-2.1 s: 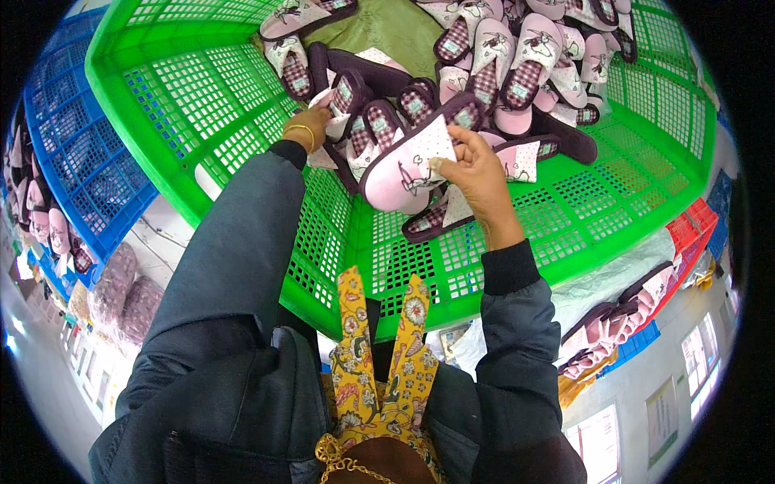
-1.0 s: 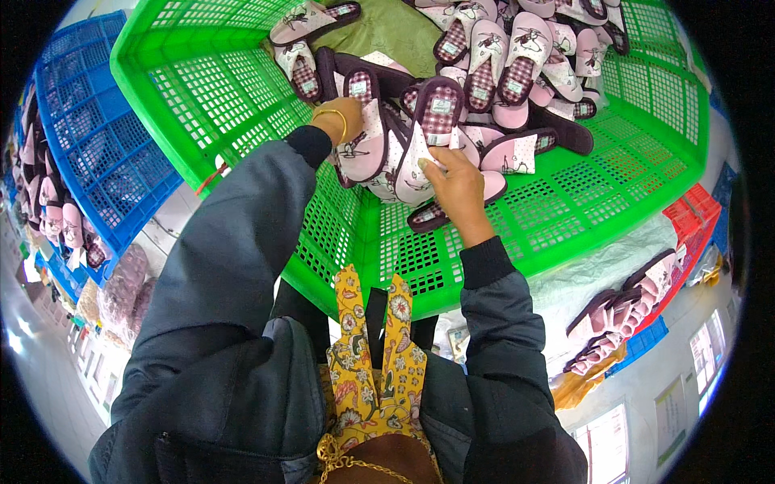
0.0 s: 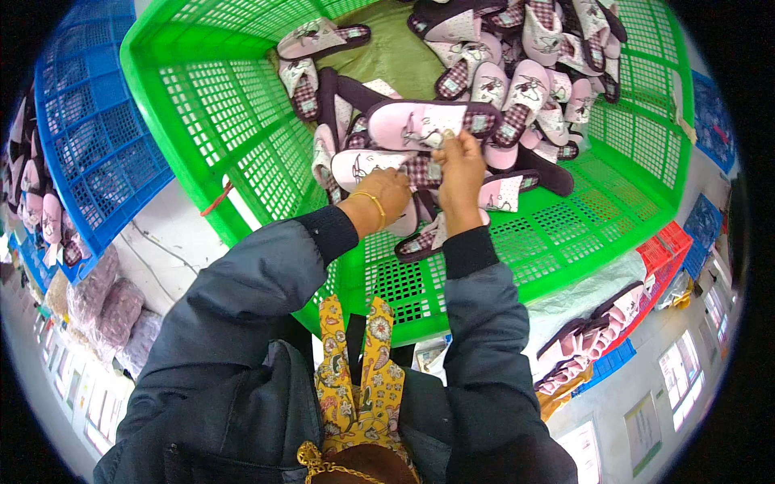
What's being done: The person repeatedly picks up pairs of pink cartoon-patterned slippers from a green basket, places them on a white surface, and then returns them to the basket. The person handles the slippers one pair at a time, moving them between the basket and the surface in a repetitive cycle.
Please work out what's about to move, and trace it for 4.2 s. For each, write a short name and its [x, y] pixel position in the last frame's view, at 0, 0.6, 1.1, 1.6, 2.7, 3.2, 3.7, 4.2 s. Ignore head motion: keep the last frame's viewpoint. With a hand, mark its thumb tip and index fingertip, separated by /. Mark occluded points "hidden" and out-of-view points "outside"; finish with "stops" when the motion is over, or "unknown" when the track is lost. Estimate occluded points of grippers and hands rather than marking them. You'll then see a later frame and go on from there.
pink cartoon slipper: [434, 125] [453, 89] stops
pink cartoon slipper: [385, 167] [351, 162] [349, 110] [374, 37] [384, 114] [317, 9] outside outside
pink cartoon slipper: [325, 157] [325, 157] [325, 157] [331, 143] [462, 168] [391, 149] [259, 39] [259, 39]
pink cartoon slipper: [322, 39] [322, 39] [322, 39] [322, 39] [322, 39] [322, 39] [369, 48] [360, 53]
left hand: [394, 203]/[395, 195] [376, 186]/[373, 184] [347, 101]/[340, 94] [356, 31]/[352, 44] [350, 141]/[355, 143] [259, 15]/[281, 10] outside outside
right hand: [448, 131]/[447, 130] [447, 132]/[454, 127] [382, 170]/[382, 165] [323, 158]/[349, 158] [454, 181]/[462, 174] [430, 124]/[432, 117] [332, 51]/[347, 32] [373, 78]/[383, 78]

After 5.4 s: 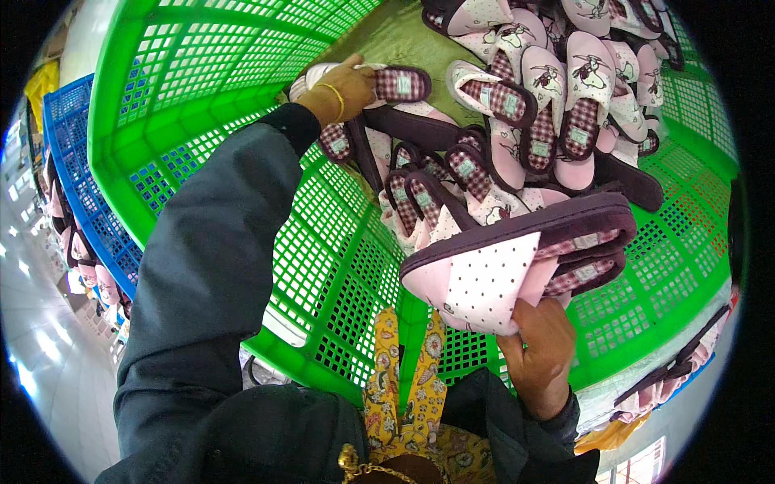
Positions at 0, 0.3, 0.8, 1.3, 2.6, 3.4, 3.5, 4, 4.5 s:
pink cartoon slipper: [490, 93] [490, 93] [490, 93] [488, 93] [394, 132] [419, 138] [423, 139] [444, 144] [444, 144]
pink cartoon slipper: [515, 260] [513, 259] [518, 253] [533, 261] [512, 251] [564, 284] [556, 288] [548, 287] [539, 273]
pink cartoon slipper: [563, 278] [566, 273] [584, 279] [599, 281] [577, 278] [510, 276] [499, 285] [492, 292] [488, 275]
pink cartoon slipper: [585, 97] [585, 97] [585, 97] [585, 97] [585, 97] [585, 97] [583, 94] [496, 62] [390, 89]
left hand: [358, 99]/[362, 97] [374, 118]/[375, 108] [430, 108]/[429, 100] [447, 94]/[439, 85] [379, 137]/[355, 122] [567, 104]/[564, 79] [571, 103]/[573, 73] [464, 41]/[445, 27] [373, 100]/[353, 86]
right hand: [506, 329]/[507, 314] [504, 329]/[506, 311] [503, 331]/[506, 312] [512, 337]/[514, 314] [499, 327]/[503, 310] [485, 326]/[485, 319] [474, 328]/[473, 319] [483, 339]/[486, 336] [490, 330]/[493, 327]

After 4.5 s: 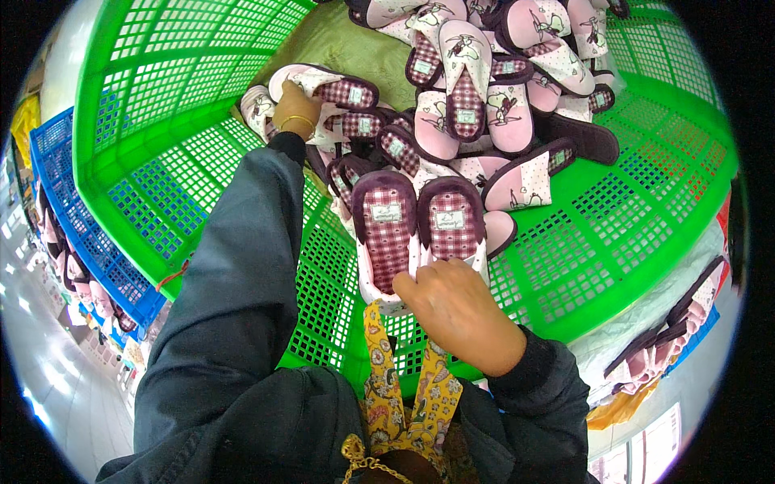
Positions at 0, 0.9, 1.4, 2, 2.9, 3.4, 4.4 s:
pink cartoon slipper: [354, 123] [309, 121] [295, 187] [609, 476] [675, 341] [690, 357] [690, 357]
pink cartoon slipper: [452, 232] [495, 226] [631, 464] [601, 383] [603, 380] stops
pink cartoon slipper: [386, 236] [400, 218] [601, 442] [565, 398] [568, 388] [575, 389] [575, 389]
pink cartoon slipper: [325, 87] [307, 88] [231, 128] [640, 458] [701, 336] [709, 361] [709, 361]
left hand: [312, 99]/[293, 90] [313, 126]/[317, 109] [239, 167]/[245, 145] [530, 481]/[556, 473] [685, 331]/[684, 327] [640, 368]/[651, 370] [154, 99]/[156, 89]
right hand: [416, 297]/[419, 294] [402, 274]/[409, 272] [551, 439]/[570, 427] [578, 374]/[570, 375] [574, 369]/[572, 359] [569, 406]/[578, 402] [322, 96]/[337, 86]

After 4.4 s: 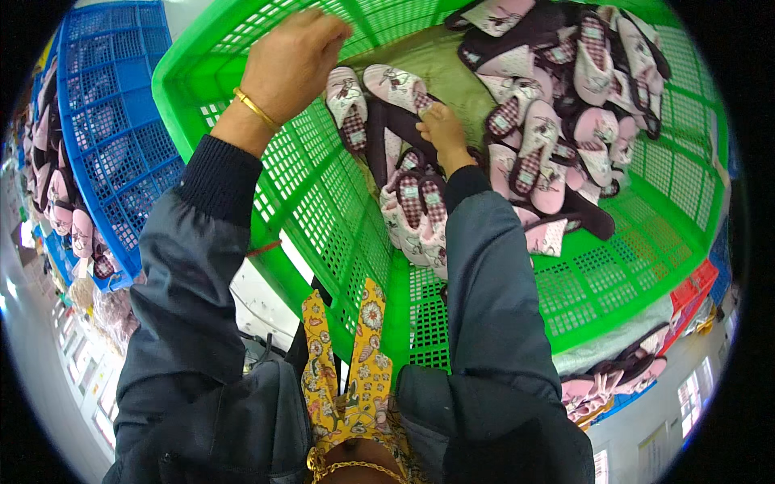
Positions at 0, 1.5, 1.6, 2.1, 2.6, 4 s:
pink cartoon slipper: [406, 94] [505, 118] [508, 120] [563, 255] [625, 411] hidden
pink cartoon slipper: [533, 148] [558, 131] [562, 136] [696, 393] [629, 459] hidden
left hand: [333, 39]/[340, 30] [312, 11]/[318, 1] [315, 10]/[321, 1] [332, 84]/[333, 77] [465, 312]/[469, 310] [287, 166]/[285, 158]
right hand: [420, 112]/[429, 106] [528, 129]/[524, 135] [529, 128]/[524, 134] [585, 282]/[586, 279] [617, 427]/[611, 430] [566, 270]/[561, 260]

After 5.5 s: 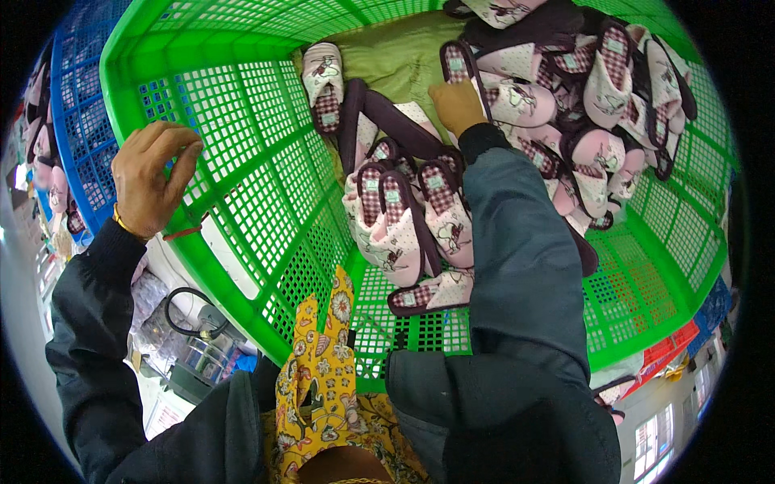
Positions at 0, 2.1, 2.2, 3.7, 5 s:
pink cartoon slipper: [463, 79] [456, 57] [460, 60] [630, 266] [630, 262]
pink cartoon slipper: [515, 102] [515, 102] [515, 102] [667, 287] [671, 282]
pink cartoon slipper: [533, 198] [533, 198] [533, 198] [533, 198] [495, 127]
left hand: [188, 149]/[188, 142] [186, 149]/[186, 147] [186, 149]/[186, 147] [495, 145]/[515, 142] [496, 134]/[498, 120]
right hand: [441, 97]/[439, 100] [487, 77]/[483, 70] [487, 75]/[483, 68] [655, 316]/[664, 301] [650, 306]/[651, 283]

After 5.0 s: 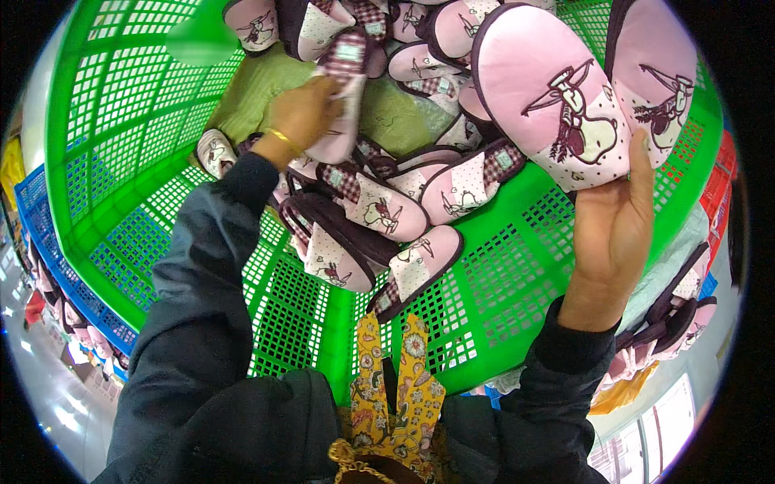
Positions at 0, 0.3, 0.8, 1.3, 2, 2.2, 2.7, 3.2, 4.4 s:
pink cartoon slipper: [551, 99] [538, 97] [525, 98] hidden [644, 459] [659, 404] [658, 381] [661, 389] hidden
pink cartoon slipper: [654, 82] [640, 77] [630, 72] [670, 381] [664, 432] [669, 396] [666, 381] [667, 395] hidden
pink cartoon slipper: hidden [284, 89] [291, 94] [199, 160] [287, 373] [299, 372] [554, 478] [622, 419] hidden
pink cartoon slipper: [340, 97] [329, 99] [328, 102] [237, 126] [344, 327] [358, 324] [597, 426] [646, 390] hidden
left hand: [340, 102]/[336, 89] [282, 110]/[282, 99] [301, 115]/[309, 107] [197, 164]/[195, 142] [278, 344]/[270, 333] [291, 348]/[286, 329] [545, 465]/[545, 456] [632, 402]/[627, 398] [246, 266]/[245, 257]
right hand: [646, 140]/[628, 107] [642, 137]/[621, 103] [632, 129]/[616, 91] [607, 245]/[610, 235] [641, 395]/[638, 389] [646, 366]/[643, 361] [633, 357]/[626, 350] [584, 394]/[578, 385] [405, 186]/[412, 180]

